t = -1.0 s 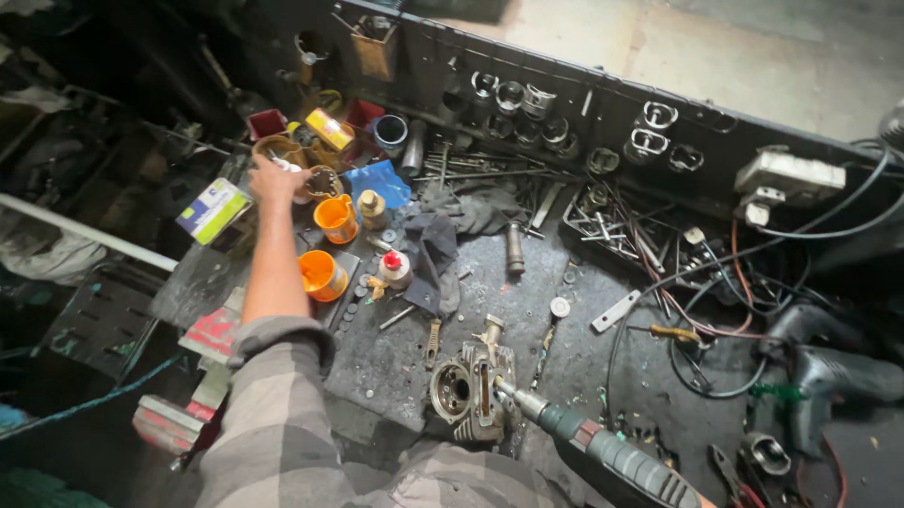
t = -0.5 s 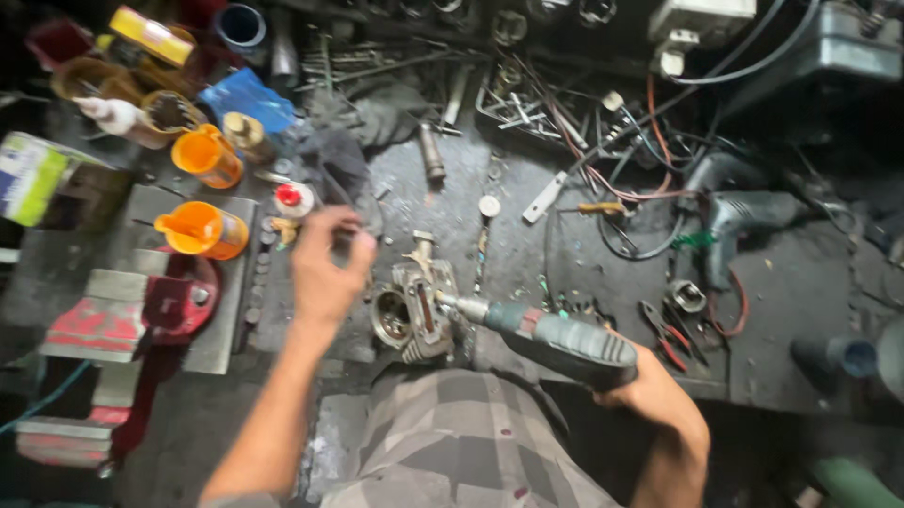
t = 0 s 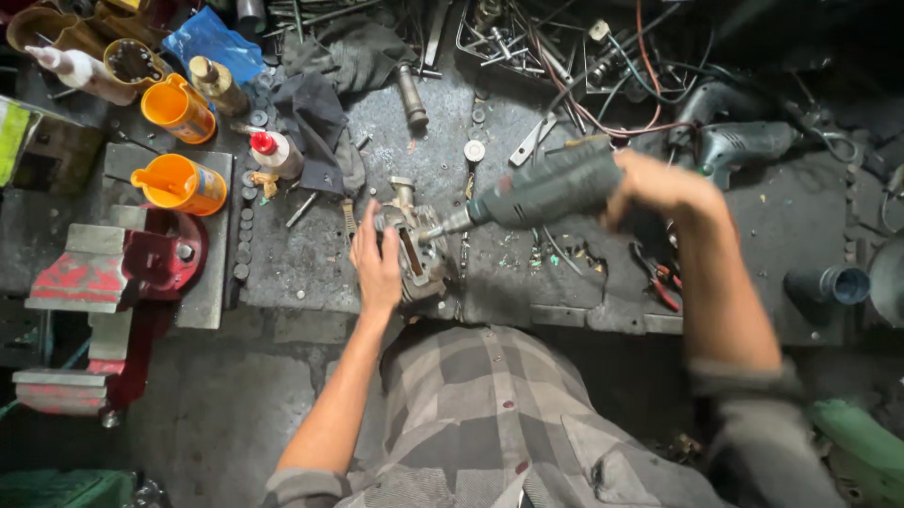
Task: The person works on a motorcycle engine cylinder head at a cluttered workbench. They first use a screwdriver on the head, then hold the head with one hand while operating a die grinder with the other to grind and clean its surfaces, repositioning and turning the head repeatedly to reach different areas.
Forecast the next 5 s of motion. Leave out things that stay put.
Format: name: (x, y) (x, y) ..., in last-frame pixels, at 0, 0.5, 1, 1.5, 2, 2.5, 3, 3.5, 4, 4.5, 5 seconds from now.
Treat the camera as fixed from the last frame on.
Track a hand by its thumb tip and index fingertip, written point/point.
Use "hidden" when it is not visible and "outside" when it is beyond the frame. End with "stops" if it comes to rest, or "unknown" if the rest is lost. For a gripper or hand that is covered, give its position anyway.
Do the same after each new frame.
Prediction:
grey electric drill with grinding bit: (548, 192) (491, 164) (543, 257) (558, 320) (546, 324) (530, 324) (530, 324) (526, 325) (523, 319) (524, 311) (521, 310)
left hand: (393, 233)/(371, 202) (378, 228)/(378, 203) (384, 229)/(381, 206) (376, 220)/(379, 207) (554, 367)/(556, 297) (553, 360)/(534, 309) (551, 361)/(533, 306) (549, 364)/(533, 307) (546, 358)/(529, 304) (544, 350)/(528, 296) (544, 345)/(526, 293)
right hand: (607, 222)/(590, 206) (568, 176)/(539, 151) (590, 310)/(567, 262) (588, 384)/(570, 354) (565, 379)/(564, 323) (559, 383)/(558, 323) (556, 383)/(555, 322) (552, 381)/(554, 323) (549, 375)/(550, 317) (542, 367)/(548, 311) (538, 365)/(546, 307)

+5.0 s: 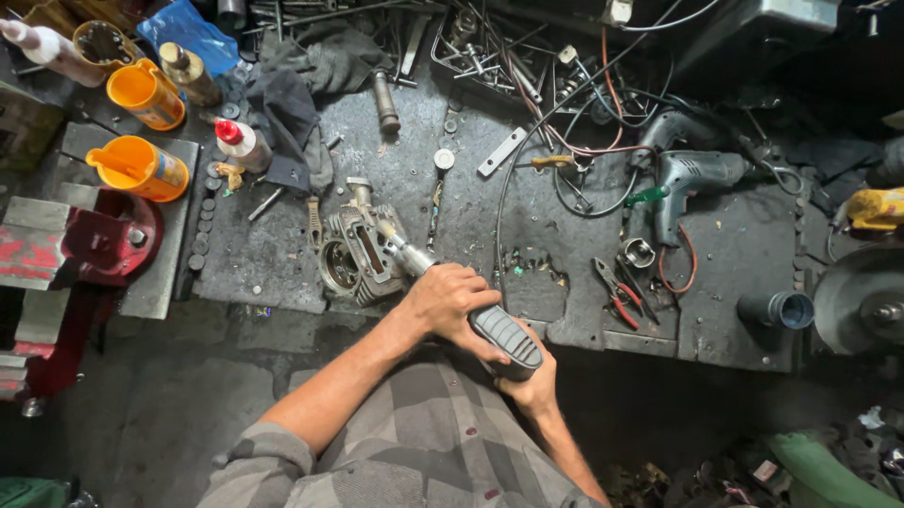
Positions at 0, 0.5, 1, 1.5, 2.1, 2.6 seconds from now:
left hand: (501, 356)/(487, 303) (503, 349)/(484, 300) (506, 345)/(485, 295) (518, 341)/(485, 297) (516, 350)/(493, 301) (499, 341)/(483, 292)
right hand: (498, 378)/(510, 321) (497, 369)/(507, 315) (500, 366)/(502, 337) (511, 367)/(506, 340) (506, 370)/(515, 322) (493, 362)/(509, 307)

